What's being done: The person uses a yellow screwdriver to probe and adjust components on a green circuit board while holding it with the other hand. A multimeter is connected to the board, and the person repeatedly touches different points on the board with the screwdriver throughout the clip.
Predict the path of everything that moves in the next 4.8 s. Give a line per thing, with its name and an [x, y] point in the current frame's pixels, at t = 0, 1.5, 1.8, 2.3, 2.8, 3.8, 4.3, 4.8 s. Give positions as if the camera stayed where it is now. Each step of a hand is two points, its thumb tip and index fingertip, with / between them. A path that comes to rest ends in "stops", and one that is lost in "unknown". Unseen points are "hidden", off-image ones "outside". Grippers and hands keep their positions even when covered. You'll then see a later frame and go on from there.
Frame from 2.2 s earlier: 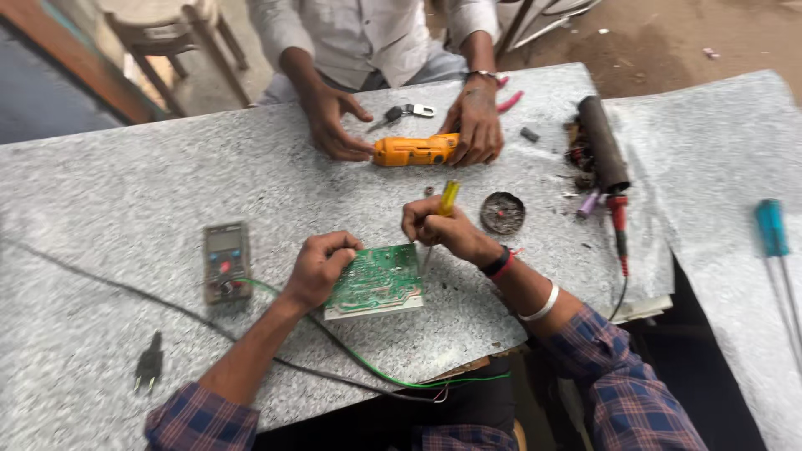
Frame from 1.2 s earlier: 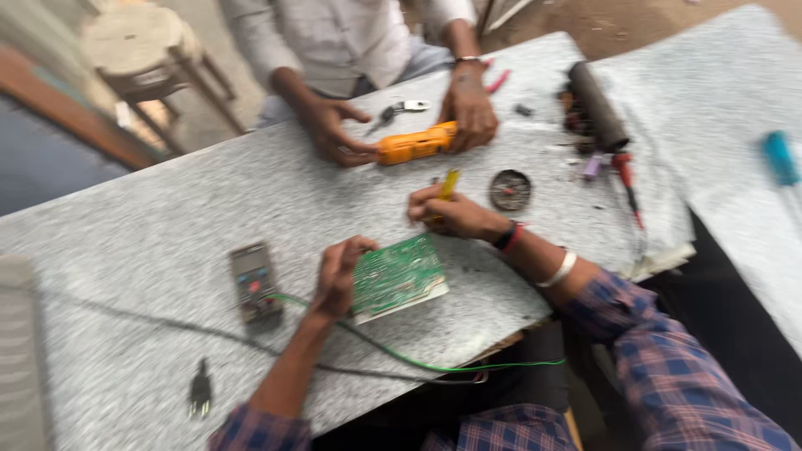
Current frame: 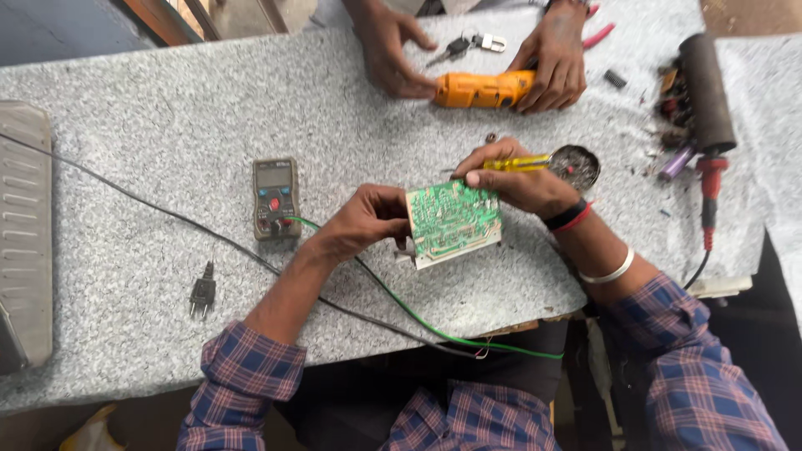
green circuit board: [454, 222] [453, 237] [455, 239] [453, 237] [440, 223] [440, 218] [444, 219] [448, 223]
small yellow screwdriver: [508, 164] [497, 170] [496, 171] [498, 171] [494, 176] stops
left hand: [413, 227]/[417, 224] [404, 238]/[412, 237] [405, 245]/[414, 240] [408, 240]/[414, 239] [392, 214]/[399, 209] [398, 204]/[406, 195] [399, 210]/[407, 201] [402, 211]/[412, 202]
right hand: [469, 181]/[457, 179] [461, 193]/[450, 194] [460, 194]/[448, 197] [461, 192]/[449, 194] [456, 193]/[432, 190] [454, 192]/[436, 195] [456, 193]/[438, 197] [448, 201]/[449, 209]

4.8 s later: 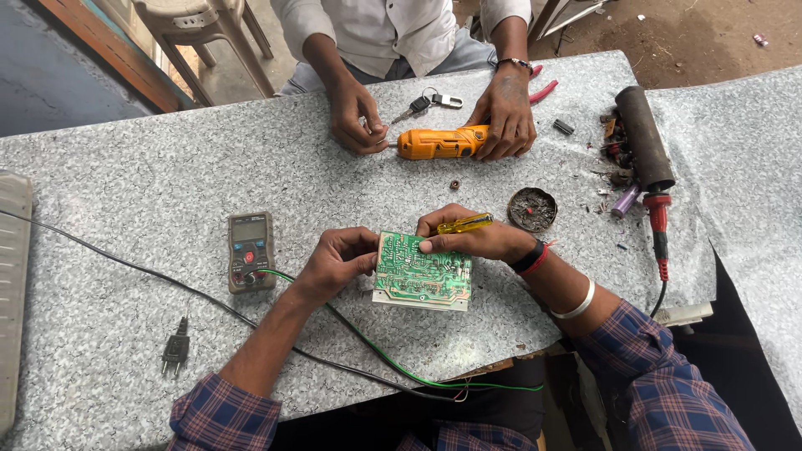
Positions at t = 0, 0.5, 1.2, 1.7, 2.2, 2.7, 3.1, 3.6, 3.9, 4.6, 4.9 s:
green circuit board: [422, 271] [419, 272] [420, 290] [418, 288] [416, 282] [417, 278] [420, 278] [419, 275] [420, 274] [417, 278] [415, 280]
left hand: [378, 260]/[388, 251] [371, 247]/[380, 257] [396, 268]/[375, 285] [394, 263]/[378, 282] [390, 255]/[385, 273] [390, 251]/[381, 266] [397, 250]/[386, 267] [397, 250]/[386, 268] [402, 250]/[391, 268] [402, 257]/[381, 270] [400, 259]/[382, 268]
right hand: [420, 250]/[423, 256] [419, 252]/[423, 256] [416, 260]/[412, 259] [416, 257]/[412, 256] [412, 250]/[412, 250] [412, 247]/[411, 247] [416, 247]/[414, 245] [415, 247]/[409, 244] [419, 246]/[413, 243] [412, 248]/[411, 247] [408, 243]/[430, 248]

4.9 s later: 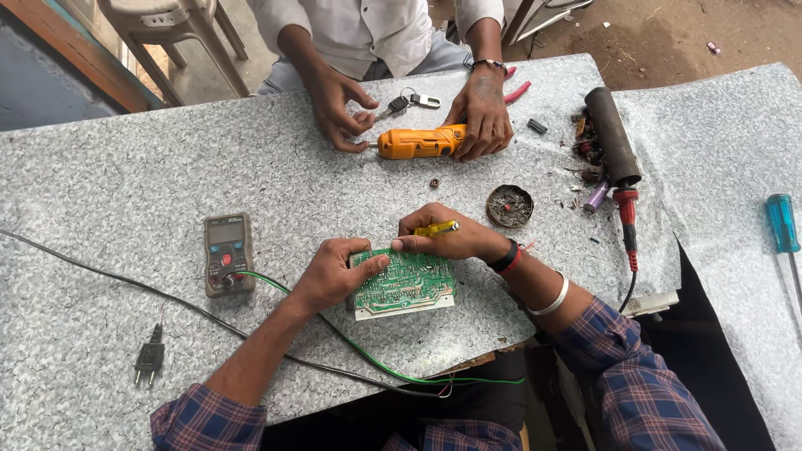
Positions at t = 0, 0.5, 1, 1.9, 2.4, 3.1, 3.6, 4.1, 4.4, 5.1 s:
green circuit board: [402, 283] [400, 284] [400, 287] [399, 285] [401, 282] [389, 285] [366, 274] [367, 274] [382, 271] [393, 277]
small yellow screwdriver: [432, 229] [430, 232] [429, 233] [429, 235] [431, 231] [438, 215] [438, 208] [467, 199] [428, 224] [415, 221]
left hand: [386, 262]/[368, 272] [384, 263]/[365, 278] [383, 263]/[359, 276] [381, 261]/[360, 275] [383, 260]/[366, 272] [369, 260]/[358, 273] [335, 233]/[339, 254] [332, 230]/[338, 253] [341, 221]/[347, 254] [365, 226]/[365, 263]
right hand: [394, 247]/[416, 251] [390, 246]/[417, 251] [390, 249]/[417, 254] [391, 248]/[413, 249] [393, 244]/[411, 252] [399, 222]/[394, 243] [403, 200]/[383, 212] [429, 187]/[392, 194] [386, 228]/[369, 240] [388, 256]/[401, 258]

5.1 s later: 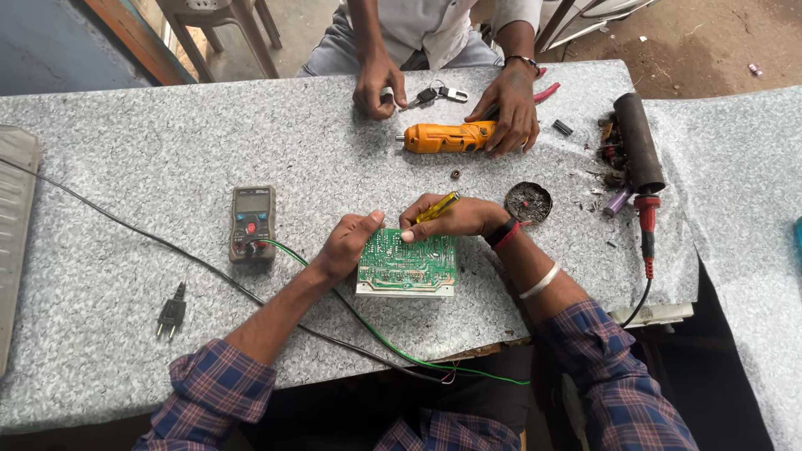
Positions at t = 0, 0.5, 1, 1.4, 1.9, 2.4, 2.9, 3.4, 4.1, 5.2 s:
green circuit board: [406, 263] [408, 263] [407, 265] [402, 260] [400, 260] [398, 260] [398, 259] [397, 259] [399, 258] [382, 229]
left hand: [384, 210]/[380, 247] [384, 214]/[377, 248] [386, 221]/[376, 248] [380, 215]/[379, 223] [385, 233]/[391, 218] [384, 232]/[384, 221] [386, 232]/[382, 227] [386, 232]/[380, 228] [389, 228]/[384, 222] [552, 300]/[593, 224]

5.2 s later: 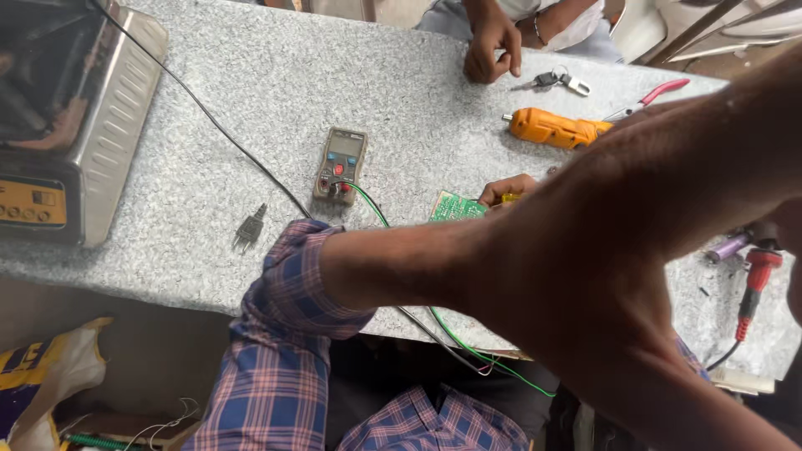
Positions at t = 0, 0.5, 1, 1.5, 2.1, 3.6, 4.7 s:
green circuit board: [459, 210] [475, 249] [471, 248] [470, 248] [469, 254] [465, 261] [466, 261]
small yellow screwdriver: [509, 198] [515, 201] [521, 205] [522, 205] [519, 209] [515, 214] [515, 215]
left hand: [698, 338]/outside [579, 212]/[614, 163] [463, 233]/[450, 233] [464, 229]/[446, 240] [465, 238]/[447, 249] [468, 246]/[444, 255] [468, 240]/[438, 251]
right hand: [494, 228]/[485, 229] [492, 219]/[484, 221] [485, 226]/[480, 227] [479, 226]/[477, 227] [475, 230]/[478, 231] [473, 235]/[475, 239] [474, 236]/[474, 240]

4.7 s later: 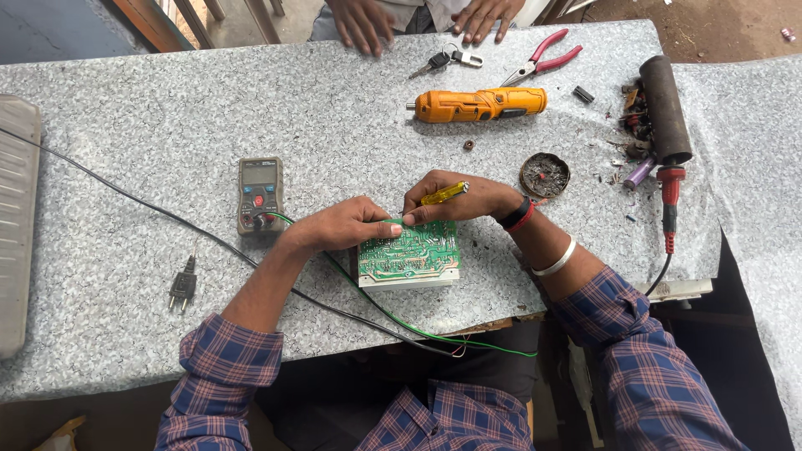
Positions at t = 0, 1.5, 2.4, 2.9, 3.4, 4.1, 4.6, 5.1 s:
left hand: [404, 231]/[381, 250] [401, 235]/[387, 254] [406, 229]/[395, 233] [411, 230]/[398, 240] [409, 230]/[396, 238] [409, 224]/[393, 239] [409, 219]/[394, 238] [408, 222]/[388, 240]

